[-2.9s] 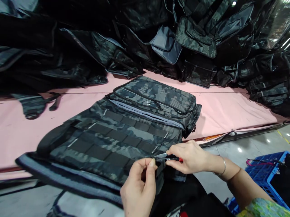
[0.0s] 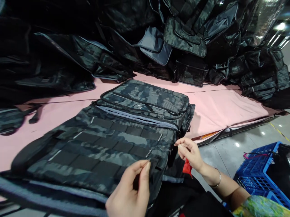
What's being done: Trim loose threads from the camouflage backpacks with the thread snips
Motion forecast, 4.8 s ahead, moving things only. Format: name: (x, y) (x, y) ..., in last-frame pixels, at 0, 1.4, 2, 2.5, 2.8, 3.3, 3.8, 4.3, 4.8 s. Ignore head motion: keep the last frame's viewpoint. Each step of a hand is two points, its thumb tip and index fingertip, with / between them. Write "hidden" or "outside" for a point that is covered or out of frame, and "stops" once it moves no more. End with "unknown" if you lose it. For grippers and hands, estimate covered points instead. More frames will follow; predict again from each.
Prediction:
camouflage backpack: (120, 136) (114, 136) (117, 139) (116, 138) (118, 140) (116, 142) (116, 139) (120, 138) (120, 136)
thread snips with red ribbon: (184, 152) (149, 120) (143, 113) (142, 115) (145, 111) (146, 115) (153, 112) (117, 112) (116, 107)
left hand: (147, 168)/(146, 165) (158, 173)/(156, 162) (131, 123)/(133, 123) (134, 126)/(135, 129) (130, 127)/(130, 131) (129, 128)/(130, 131) (120, 145)/(119, 152) (99, 136)/(105, 130) (99, 116)/(106, 114)
right hand: (179, 147)/(177, 147) (135, 122)/(137, 121) (136, 120)/(142, 121) (132, 121)/(142, 122) (136, 115)/(140, 115) (139, 118)/(144, 120) (150, 115)/(150, 111) (110, 117)/(113, 115) (115, 116)/(114, 116)

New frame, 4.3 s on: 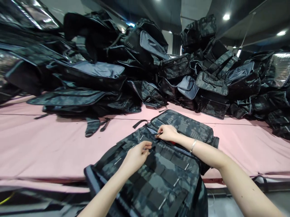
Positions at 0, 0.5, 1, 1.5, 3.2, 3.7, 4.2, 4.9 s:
camouflage backpack: (159, 157) (158, 155) (159, 157) (158, 159) (160, 152) (163, 136) (158, 142) (161, 148)
thread snips with red ribbon: (161, 134) (161, 130) (161, 130) (162, 132) (223, 151) (207, 172) (202, 178) (202, 170)
left hand: (149, 151)/(152, 147) (151, 136)/(153, 135) (149, 137)/(150, 139) (150, 140)/(152, 138) unknown
right hand: (157, 137)/(158, 136) (159, 137)/(158, 137) (158, 137)/(158, 137) (158, 134)/(159, 133) (218, 145)/(215, 145) (205, 170)/(200, 162) (200, 178)/(196, 167) (197, 173)/(197, 161)

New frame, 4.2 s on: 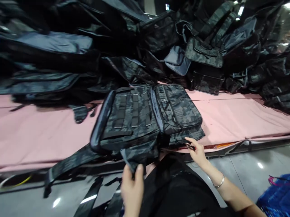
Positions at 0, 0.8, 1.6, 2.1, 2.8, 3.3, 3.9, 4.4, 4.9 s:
camouflage backpack: (145, 121) (148, 126) (136, 127) (134, 127) (132, 128) (137, 126) (138, 124) (114, 126) (150, 115)
thread snips with red ribbon: (191, 147) (190, 141) (123, 158) (119, 159) (112, 162) (118, 160) (116, 158) (146, 116) (156, 127)
right hand: (190, 147)/(185, 139) (186, 144)/(186, 134) (123, 161)/(125, 155) (121, 162)/(124, 156) (117, 162)/(121, 161) (118, 162)/(124, 157) (109, 164)/(117, 156) (149, 117)/(146, 107) (164, 128)/(155, 123)

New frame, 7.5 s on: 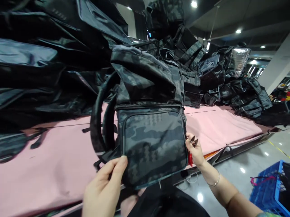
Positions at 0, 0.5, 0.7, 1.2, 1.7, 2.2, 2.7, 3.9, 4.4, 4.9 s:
camouflage backpack: (150, 115) (147, 106) (147, 106) (148, 106) (150, 104) (150, 104) (150, 107) (162, 116) (154, 118) (159, 127)
thread snips with red ribbon: (193, 143) (184, 128) (184, 129) (189, 140) (165, 162) (165, 159) (185, 132) hidden (201, 131) (200, 141)
left hand: (126, 161)/(126, 162) (148, 165)/(149, 161) (152, 161)/(154, 160) (149, 162)/(152, 164) (151, 160)/(153, 161) (151, 159)/(154, 161) (155, 169)/(160, 173) unknown
right hand: (186, 142)/(184, 139) (177, 126)/(178, 126) (178, 126)/(178, 127) (187, 141)/(183, 138) (169, 159)/(165, 175) (169, 157)/(166, 172) (177, 132)/(178, 132) unknown

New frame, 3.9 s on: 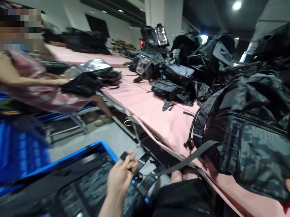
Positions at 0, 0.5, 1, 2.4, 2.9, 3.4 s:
camouflage backpack: (249, 130) (244, 127) (240, 137) (251, 132) (248, 134) (245, 134)
thread snips with red ribbon: hidden outside (289, 193) (253, 143) (243, 134) (243, 134)
left hand: (133, 155)/(131, 154) (152, 163)/(152, 155) (204, 156)/(205, 153) (238, 130)/(233, 132) (239, 130)/(233, 132) (228, 129)/(224, 131)

